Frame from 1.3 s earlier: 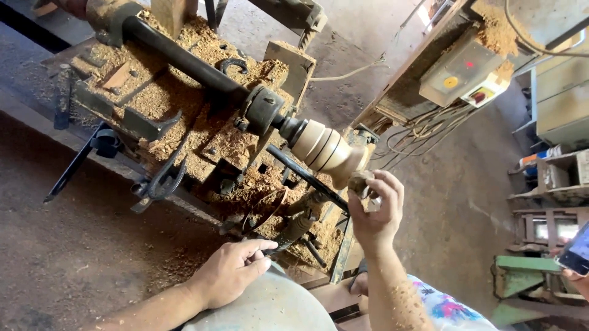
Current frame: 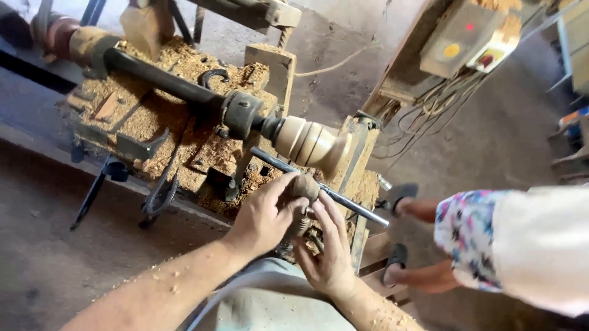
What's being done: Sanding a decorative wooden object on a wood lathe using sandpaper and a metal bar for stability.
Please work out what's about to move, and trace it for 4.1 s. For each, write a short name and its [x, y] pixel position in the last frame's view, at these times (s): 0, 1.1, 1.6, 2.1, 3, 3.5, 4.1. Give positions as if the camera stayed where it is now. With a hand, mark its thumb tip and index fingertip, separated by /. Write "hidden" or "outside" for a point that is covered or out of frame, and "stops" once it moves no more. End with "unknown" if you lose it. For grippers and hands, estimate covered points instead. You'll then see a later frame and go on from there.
folded brown sandpaper: [305, 188] [327, 167] [323, 165] [302, 160] [270, 150] [292, 158] [320, 167]
left hand: [302, 201]/[298, 172] [327, 173]/[320, 160] [321, 173]/[315, 160] [298, 169]/[296, 153] [267, 161]/[260, 159] [290, 168]/[286, 153] [318, 176]/[313, 166]
right hand: [296, 238]/[317, 203] [304, 227]/[319, 190] [305, 226]/[316, 188] [283, 227]/[292, 184] [255, 219]/[264, 172] [268, 225]/[284, 181] [288, 234]/[304, 191]

